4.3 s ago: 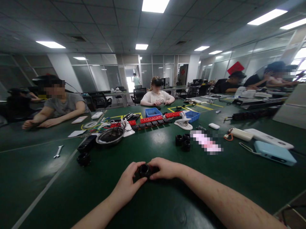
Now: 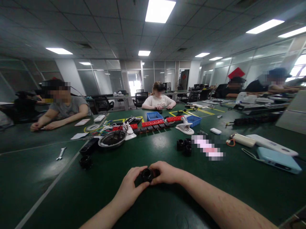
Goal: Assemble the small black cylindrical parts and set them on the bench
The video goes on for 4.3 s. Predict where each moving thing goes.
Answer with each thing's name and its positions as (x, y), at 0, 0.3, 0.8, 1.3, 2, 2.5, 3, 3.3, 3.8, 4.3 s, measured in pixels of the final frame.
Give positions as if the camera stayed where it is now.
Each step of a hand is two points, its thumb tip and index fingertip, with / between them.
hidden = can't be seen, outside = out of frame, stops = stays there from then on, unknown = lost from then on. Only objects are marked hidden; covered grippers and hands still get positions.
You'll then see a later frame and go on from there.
right hand: (151, 186)/(151, 176) (144, 192)/(150, 175) (148, 188)/(152, 177) (150, 187)/(149, 177) (151, 186)/(150, 176) (145, 190)/(148, 172) (146, 187)/(151, 174) (149, 189)/(146, 171) (144, 187)/(148, 173) (146, 188)/(149, 174)

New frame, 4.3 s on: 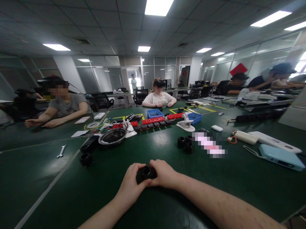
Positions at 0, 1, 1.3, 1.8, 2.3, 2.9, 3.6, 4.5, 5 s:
right hand: (147, 186)/(150, 172) (151, 185)/(149, 175) (148, 187)/(151, 173) (152, 185)/(150, 175) (152, 188)/(149, 176) (148, 190)/(147, 172) (148, 191)/(148, 171) (153, 185)/(152, 176) (150, 189)/(146, 166)

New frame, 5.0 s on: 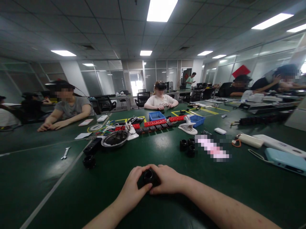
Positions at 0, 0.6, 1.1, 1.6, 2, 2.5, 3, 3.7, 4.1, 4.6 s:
black cylindrical threaded fitting: (149, 175) (155, 160) (155, 168) (154, 169) (153, 168) (145, 174) (91, 152) (95, 156) (96, 157) (99, 158)
black cylindrical ring nut: (147, 181) (147, 179) (109, 174) (94, 162) stops
left hand: (149, 184)/(150, 168) (152, 185)/(148, 177) (117, 174)/(109, 175) (108, 173)/(102, 178) (121, 174)/(118, 175) (148, 180)/(149, 170) (99, 153)/(95, 146) (99, 158)/(100, 149) (113, 158)/(109, 145) (152, 202)/(153, 174)
right hand: (151, 193)/(148, 169) (152, 167)/(152, 156) (154, 174)/(155, 165) (152, 174)/(154, 165) (151, 177)/(150, 158) (154, 167)/(154, 153) (153, 170)/(151, 162) (152, 171)/(150, 165) (153, 165)/(152, 167) (177, 141)/(177, 131)

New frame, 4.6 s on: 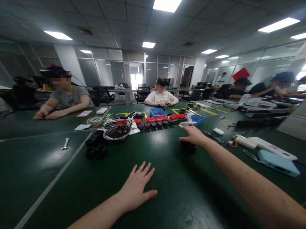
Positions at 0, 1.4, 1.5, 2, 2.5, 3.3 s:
black cylindrical fitting with nut: (185, 143) (150, 179) (151, 180) (150, 179) (149, 175) (149, 175)
left hand: (157, 193)/(156, 168) (152, 186)/(155, 170) (154, 187)/(155, 173) (153, 188)/(154, 174) (153, 181)/(152, 172) (154, 182)/(153, 166)
right hand: (180, 138)/(180, 129) (156, 192)/(149, 176) (155, 193)/(152, 177) (158, 191)/(151, 178) (153, 192)/(147, 169) (155, 189)/(146, 172)

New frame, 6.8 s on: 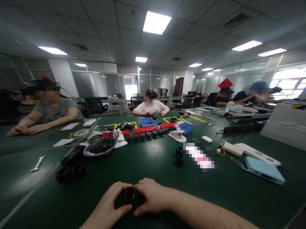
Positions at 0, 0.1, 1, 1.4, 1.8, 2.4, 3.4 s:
black cylindrical fitting with nut: (130, 195) (130, 196) (129, 194) (128, 203) (127, 198) stops
left hand: (130, 203)/(133, 189) (130, 204)/(133, 190) (130, 204)/(128, 193) (125, 219)/(128, 202) (128, 210)/(126, 196) (129, 211)/(128, 195) (127, 213)/(131, 192)
right hand: (136, 217)/(134, 194) (133, 214)/(135, 198) (130, 203)/(133, 191) (134, 220)/(127, 202) (129, 215)/(127, 191) (130, 215)/(130, 192) (135, 218)/(125, 195)

